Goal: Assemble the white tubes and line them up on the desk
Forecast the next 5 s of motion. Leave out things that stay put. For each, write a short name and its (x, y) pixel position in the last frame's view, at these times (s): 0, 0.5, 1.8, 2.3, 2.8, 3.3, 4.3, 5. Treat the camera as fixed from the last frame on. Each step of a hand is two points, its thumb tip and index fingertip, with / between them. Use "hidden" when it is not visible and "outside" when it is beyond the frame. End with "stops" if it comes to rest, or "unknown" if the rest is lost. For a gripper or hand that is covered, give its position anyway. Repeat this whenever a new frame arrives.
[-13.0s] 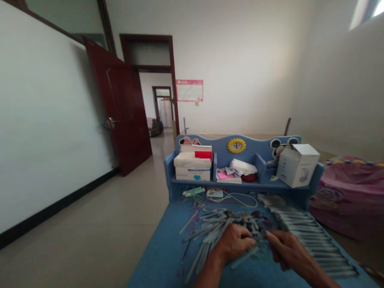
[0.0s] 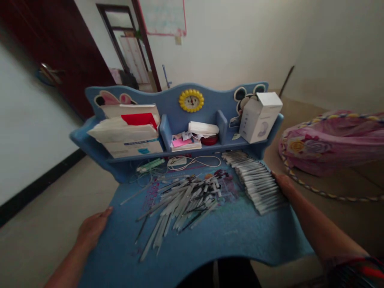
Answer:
white pen tube: hidden hidden hidden hidden hidden (188, 190) (195, 197) (194, 200)
left hand: (112, 205)/(112, 217) (123, 193)/(123, 193) (187, 196)/(186, 199) (180, 188)/(181, 191) (182, 188)/(185, 189) (189, 191)/(191, 191) (195, 201)/(198, 200) (196, 205)/(199, 203)

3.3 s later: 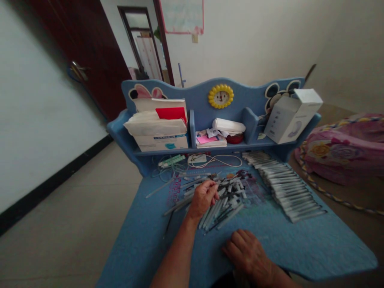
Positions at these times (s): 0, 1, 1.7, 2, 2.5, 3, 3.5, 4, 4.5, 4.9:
white pen tube: (215, 185) (223, 192) (224, 195) (225, 195) (219, 186) (218, 186) (218, 184) (219, 184) (220, 187) (224, 190)
small dark pen tip: hidden hidden hidden hidden hidden hidden hidden hidden (239, 185) (231, 189)
left hand: (217, 186)/(218, 186) (224, 197)/(227, 196) (227, 201)/(230, 199) (227, 202)/(229, 201) (218, 190)/(218, 188) (219, 190)/(218, 188) (219, 190)/(219, 182) (219, 190)/(221, 184) (221, 194)/(223, 187) (223, 199)/(227, 194)
right hand: (227, 250)/(229, 255) (254, 201)/(251, 204) (246, 189)/(246, 194) (240, 188)/(241, 194) (253, 183)/(252, 185) (248, 195)/(247, 196) (251, 198)/(251, 199) (246, 187)/(242, 186) (239, 188)/(240, 189) (230, 190)/(234, 193)

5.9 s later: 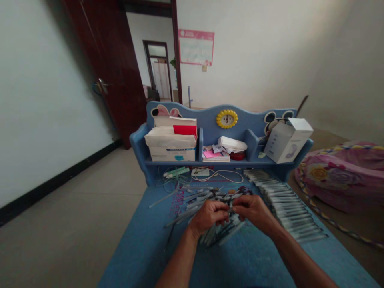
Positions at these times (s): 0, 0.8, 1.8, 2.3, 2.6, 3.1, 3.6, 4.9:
white pen tube: (229, 208) (230, 211) (230, 211) (230, 212) (231, 212) (231, 207) (232, 204) (217, 180)
left hand: (229, 215)/(232, 214) (230, 221)/(234, 220) (228, 223)/(234, 219) (228, 222)/(233, 217) (228, 221)/(233, 217) (230, 216)/(236, 214) (232, 211)/(237, 211) (221, 184)/(220, 182)
right hand: (233, 209)/(232, 210) (233, 209)/(242, 224) (235, 215)/(238, 220) (234, 211)/(240, 222) (234, 211)/(240, 222) (235, 205)/(241, 218) (239, 197)/(242, 212) (253, 208)/(251, 210)

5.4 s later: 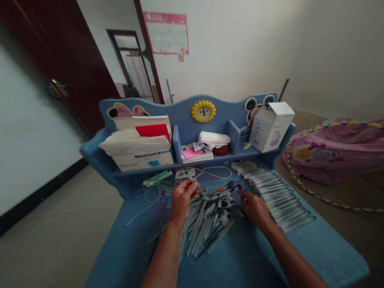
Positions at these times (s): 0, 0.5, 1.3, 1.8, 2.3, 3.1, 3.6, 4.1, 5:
white pen tube: (197, 187) (195, 190) (194, 191) (197, 192) (213, 200) (212, 200) (212, 200) (208, 209) (226, 228)
small dark pen tip: hidden hidden hidden (242, 211) (228, 216) (228, 214) (227, 215) hidden hidden
left hand: (197, 183)/(197, 181) (195, 187)/(195, 185) (194, 187)/(193, 186) (196, 187)/(196, 187) (209, 192)/(208, 192) (211, 195)/(210, 195) (213, 195)/(211, 196) (209, 195)/(208, 201) (234, 209)/(225, 220)
right hand: (243, 199)/(240, 199) (236, 191)/(229, 187) (236, 196)/(232, 196) (244, 218)/(242, 219) (228, 219)/(232, 222) (228, 217)/(226, 220) (227, 217)/(225, 222) (217, 231)/(215, 231) (232, 229)/(224, 225)

